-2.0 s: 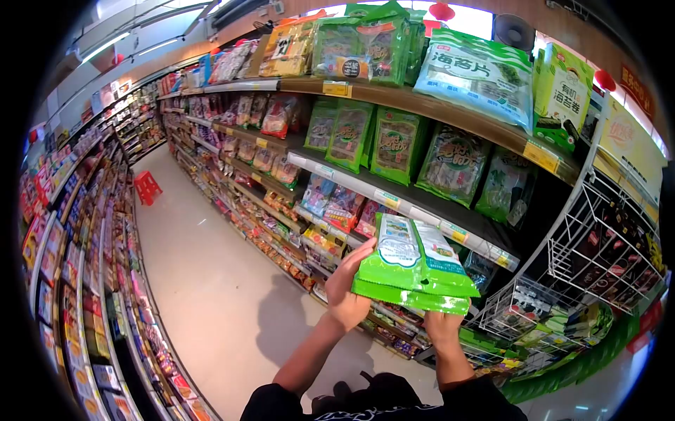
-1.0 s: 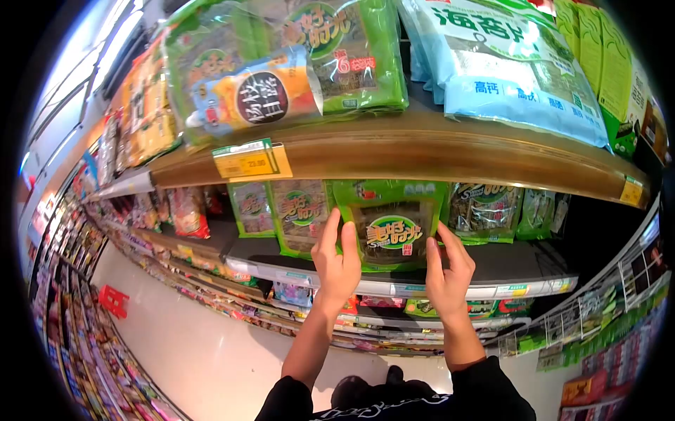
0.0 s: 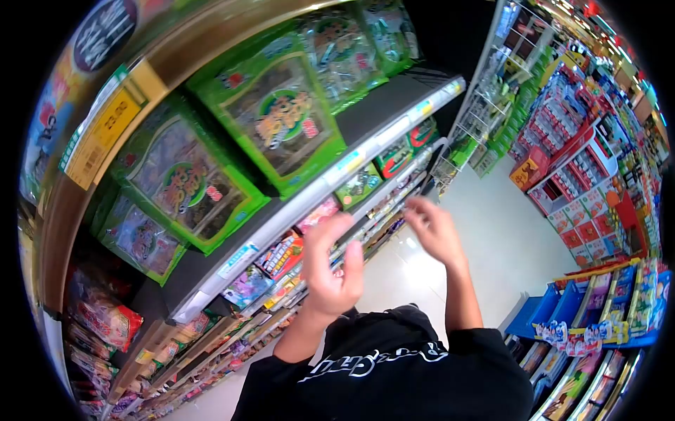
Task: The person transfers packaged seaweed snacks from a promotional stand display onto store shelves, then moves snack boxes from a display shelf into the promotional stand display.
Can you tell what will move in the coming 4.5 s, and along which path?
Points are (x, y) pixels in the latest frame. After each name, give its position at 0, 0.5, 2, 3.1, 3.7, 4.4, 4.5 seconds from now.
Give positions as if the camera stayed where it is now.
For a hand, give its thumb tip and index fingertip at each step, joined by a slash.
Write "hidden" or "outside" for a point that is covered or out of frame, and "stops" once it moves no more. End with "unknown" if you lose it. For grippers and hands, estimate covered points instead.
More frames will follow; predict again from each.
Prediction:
green SpongeBob snack box: hidden hidden (648, 298) (648, 298) (653, 297) (646, 255) (644, 241)
left hand: (355, 245)/(343, 218) (481, 325)/(477, 301) (576, 291)/(579, 289) (646, 296)/(654, 286) (651, 294)/(657, 285) (640, 253)/(650, 240) (638, 241)/(647, 227)
right hand: (406, 216)/(409, 201) (486, 302)/(486, 293) (584, 286)/(584, 281) (645, 299)/(648, 308) (648, 298)/(652, 304) (645, 263)/(650, 266) (644, 248)/(648, 250)

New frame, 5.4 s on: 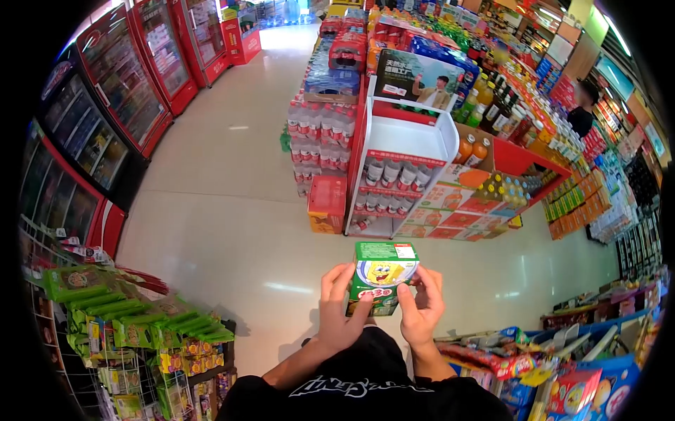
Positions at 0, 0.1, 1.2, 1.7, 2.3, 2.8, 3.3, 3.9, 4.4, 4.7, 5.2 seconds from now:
green SpongeBob snack box: (382, 276) (389, 244) (394, 124) (381, 128) (378, 129) (381, 129) (380, 126) (381, 130) stops
left hand: (368, 297)/(351, 264) (377, 259)/(359, 227) (396, 137)/(386, 124) (395, 137)/(381, 129) (401, 140)/(385, 135) (394, 142)/(383, 137) (398, 138)/(386, 130) (397, 144)/(387, 138) (392, 144)/(387, 136) (386, 142)/(387, 135) (393, 185)/(397, 182)
right hand: (399, 289)/(414, 265) (404, 254)/(414, 230) (405, 133)/(407, 138) (388, 138)/(391, 142) (386, 138)/(389, 139) (388, 140)/(390, 133) (389, 142)/(392, 133) (390, 141)/(394, 138) (387, 140)/(392, 139) (390, 139)/(397, 137) (414, 180)/(423, 180)

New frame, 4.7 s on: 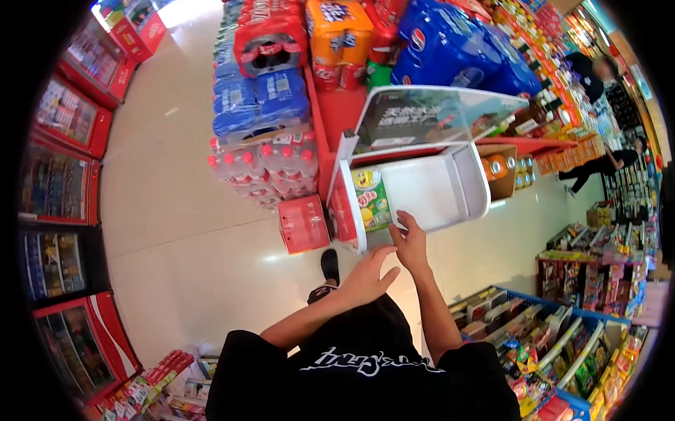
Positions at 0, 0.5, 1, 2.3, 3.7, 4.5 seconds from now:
left hand: (396, 271)/(393, 248) (414, 331)/(416, 317) outside/(404, 420) outside outside outside
right hand: (391, 226)/(399, 211) (438, 312)/(447, 301) outside outside outside outside

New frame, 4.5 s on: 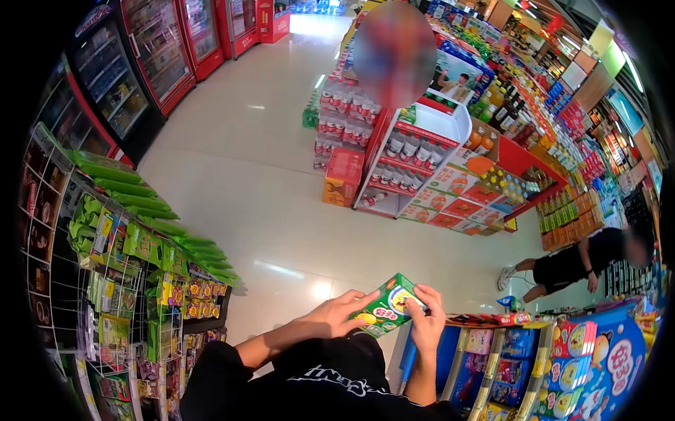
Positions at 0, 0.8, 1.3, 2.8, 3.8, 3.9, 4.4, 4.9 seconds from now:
green SpongeBob snack box: (388, 306) (416, 179) (426, 148) (424, 118) stops
left hand: (363, 324)/(379, 291) (408, 192)/(393, 178) (422, 155)/(413, 151) (424, 128)/(421, 118) (414, 192)/(427, 184) (415, 201)/(429, 194) (447, 301)/(462, 296) (467, 391)/(481, 389)
right hand: (407, 302)/(413, 291) (424, 186)/(430, 176) (434, 158)/(437, 152) (433, 118)/(443, 122) (395, 264)/(405, 285) (394, 274)/(403, 295) (402, 354)/(403, 374) outside

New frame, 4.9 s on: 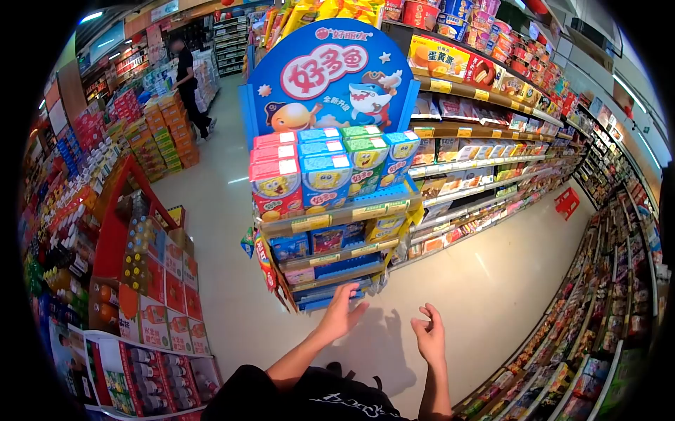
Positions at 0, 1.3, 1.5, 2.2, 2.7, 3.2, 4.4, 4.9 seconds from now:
green SpongeBob snack box: (366, 165) (375, 161) (400, 163) (229, 377) (194, 410) (138, 392) (112, 360) (109, 360)
left hand: (366, 306)/(358, 286) (374, 177)/(371, 152) (395, 187)/(398, 157) (259, 410)/(216, 414) outside (141, 405)/(137, 411) (111, 369)/(113, 371) (113, 369)/(108, 367)
right hand: (413, 321)/(426, 306) (394, 181)/(397, 158) (417, 188)/(427, 163) (248, 381)/(229, 355) (188, 410)/(170, 396) (138, 388)/(130, 379) (114, 358)/(111, 350) (110, 359)/(108, 350)

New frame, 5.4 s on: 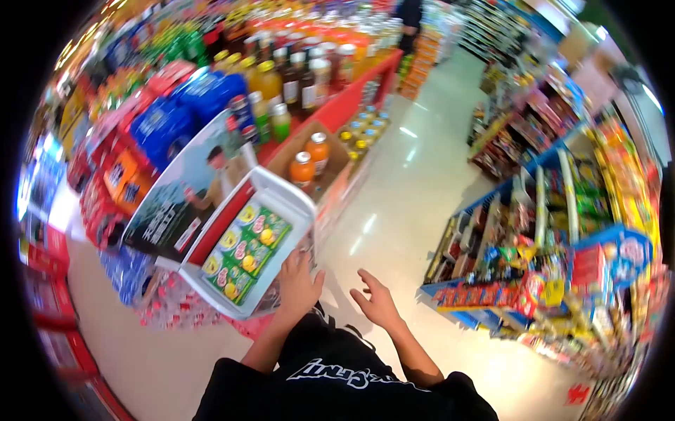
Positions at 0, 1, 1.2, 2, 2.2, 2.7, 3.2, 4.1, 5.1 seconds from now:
blue SpongeBob snack box: (603, 301) (603, 301) (603, 301) (603, 301) (603, 301) (603, 302) (609, 330) (473, 400) (328, 278)
left hand: (322, 274)/(306, 255) (482, 395)/(492, 390) (515, 392)/(524, 389) (575, 348)/(582, 339) (592, 336)/(598, 324) (602, 318)/(608, 303) (600, 347)/(613, 338) (477, 409)/outside (334, 298)/(305, 290)
right hand: (352, 291)/(359, 271) (480, 396)/(486, 391) (512, 393)/(515, 389) (577, 345)/(581, 339) (591, 337)/(596, 333) (599, 315)/(602, 307) (603, 343)/(607, 330) (488, 399)/(498, 394) (362, 285)/(349, 268)

